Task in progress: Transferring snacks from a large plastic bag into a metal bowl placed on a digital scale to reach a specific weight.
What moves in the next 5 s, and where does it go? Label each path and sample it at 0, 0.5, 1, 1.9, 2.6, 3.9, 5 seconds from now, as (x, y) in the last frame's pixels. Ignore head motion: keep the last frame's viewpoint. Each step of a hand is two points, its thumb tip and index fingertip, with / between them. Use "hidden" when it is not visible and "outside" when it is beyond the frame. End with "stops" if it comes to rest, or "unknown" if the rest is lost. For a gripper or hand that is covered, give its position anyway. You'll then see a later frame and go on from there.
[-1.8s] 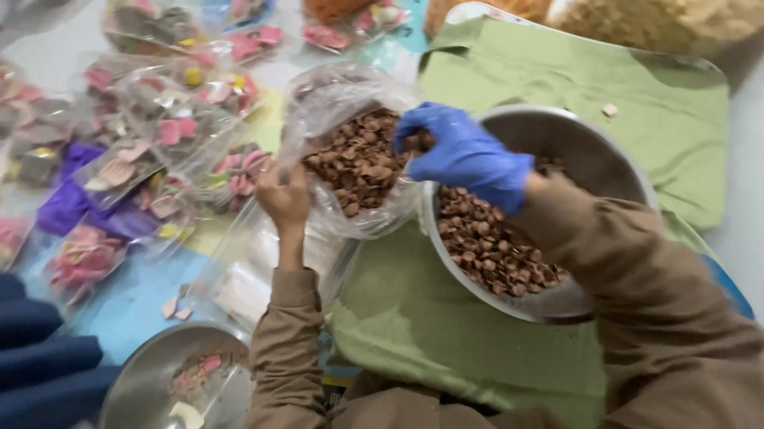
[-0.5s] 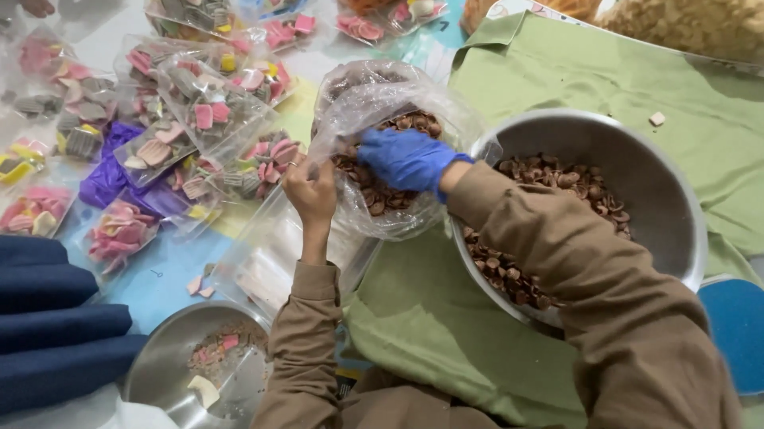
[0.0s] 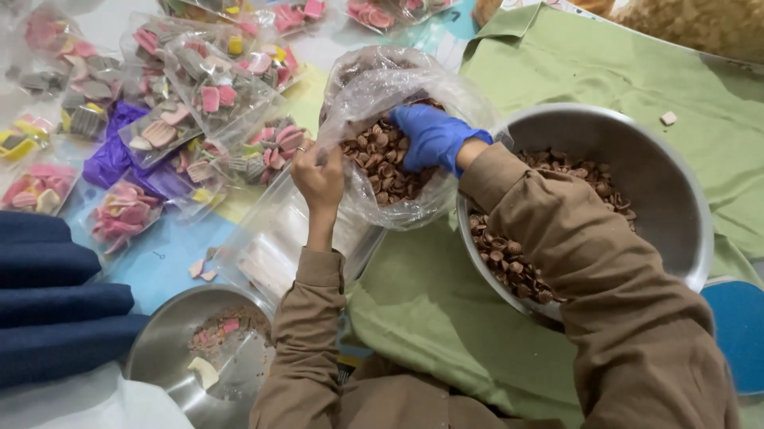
handful of brown shell snacks: hidden hidden hidden (430, 142) (584, 175) hidden hidden
right hand: (404, 166)/(389, 126) (391, 186)/(370, 135) (389, 173)/(378, 134) (385, 126)/(392, 99) (555, 188)/(556, 160) (383, 200)/(370, 141) (393, 133)/(402, 118)

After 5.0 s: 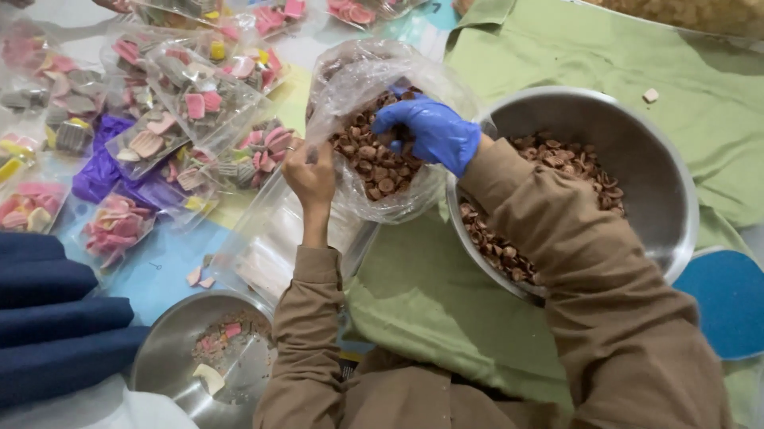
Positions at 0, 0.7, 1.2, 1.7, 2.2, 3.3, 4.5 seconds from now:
handful of brown shell snacks: (401, 137) (584, 169) hidden hidden hidden hidden hidden
right hand: (378, 129)/(386, 114) (562, 177)/(566, 152) (382, 184)/(358, 150) (370, 164)/(382, 106) (365, 160)/(389, 128) (366, 150)/(376, 125) (540, 193)/(536, 163)

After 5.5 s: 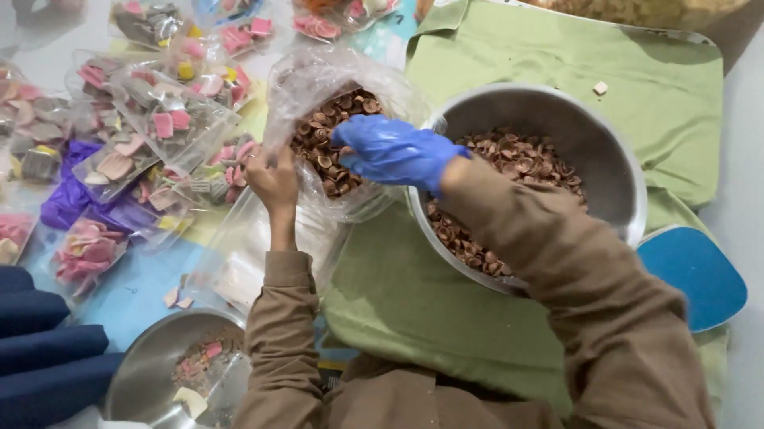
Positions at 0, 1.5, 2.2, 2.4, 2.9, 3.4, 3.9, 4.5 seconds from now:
handful of brown shell snacks: hidden hidden (376, 128) (436, 128) (497, 174) hidden hidden hidden
right hand: (334, 162)/(342, 160) (344, 165)/(328, 136) (364, 163)/(350, 131) (423, 164)/(414, 130) (498, 152)/(487, 134) (498, 190)/(486, 166) (450, 152)/(428, 144) (346, 190)/(328, 133)

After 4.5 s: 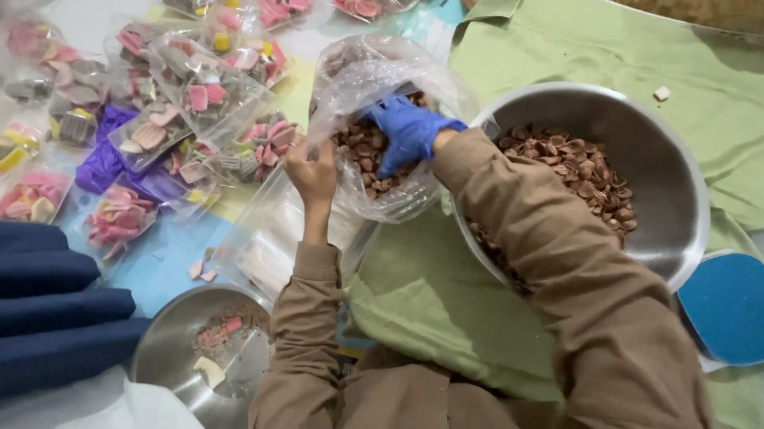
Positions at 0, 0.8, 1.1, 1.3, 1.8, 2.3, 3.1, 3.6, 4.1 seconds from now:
handful of brown shell snacks: hidden hidden hidden hidden hidden hidden hidden (390, 128) (549, 144)
right hand: (380, 183)/(366, 121) (379, 170)/(373, 135) (379, 174)/(373, 133) (379, 135)/(373, 115) (376, 118)/(377, 112) (378, 179)/(368, 122) (379, 153)/(366, 130) (352, 128)/(360, 114) (524, 178)/(513, 155)

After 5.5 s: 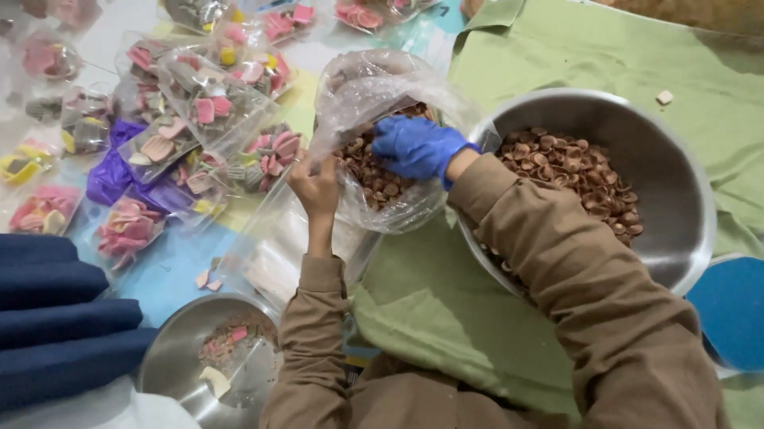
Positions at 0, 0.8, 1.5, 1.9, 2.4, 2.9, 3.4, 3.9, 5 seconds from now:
handful of brown shell snacks: hidden hidden hidden (409, 154) (541, 192) hidden hidden hidden hidden
left hand: (334, 159)/(331, 164) (329, 158)/(332, 171) (335, 161)/(333, 169) (334, 162)/(332, 170) (332, 157)/(329, 180) (335, 159)/(332, 170) (339, 158)/(336, 165) (340, 159)/(338, 165) (332, 154)/(336, 171)
right hand: (387, 169)/(376, 156) (388, 186)/(380, 142) (389, 142)/(382, 142) (395, 162)/(384, 148) (534, 207)/(521, 192) (391, 184)/(392, 181) (395, 212)/(412, 144) (404, 203)/(396, 145) (431, 178)/(419, 139)

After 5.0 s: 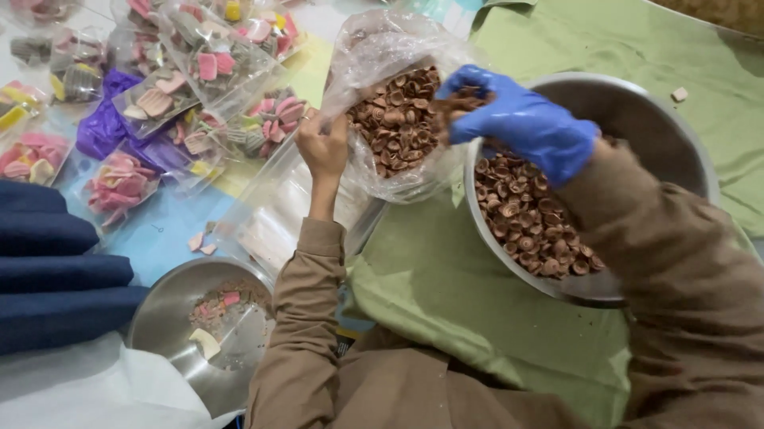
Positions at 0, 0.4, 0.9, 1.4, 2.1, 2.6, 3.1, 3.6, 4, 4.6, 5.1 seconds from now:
handful of brown shell snacks: (461, 107) (607, 150) hidden hidden hidden hidden hidden hidden hidden hidden hidden
left hand: (338, 114)/(340, 132) (339, 109)/(341, 109) (341, 117)/(342, 122) (346, 120)/(347, 124) (342, 120)/(342, 123) (341, 120)/(338, 129) stops
right hand: (443, 140)/(433, 100) (587, 165)/(585, 129) (541, 228)/(528, 187) (561, 188)/(551, 148) (443, 149)/(442, 147) (383, 125)/(387, 107) (389, 145)/(376, 102) (391, 128)/(374, 112) (391, 163)/(388, 115) (392, 161)/(378, 129) (397, 113)/(402, 89)

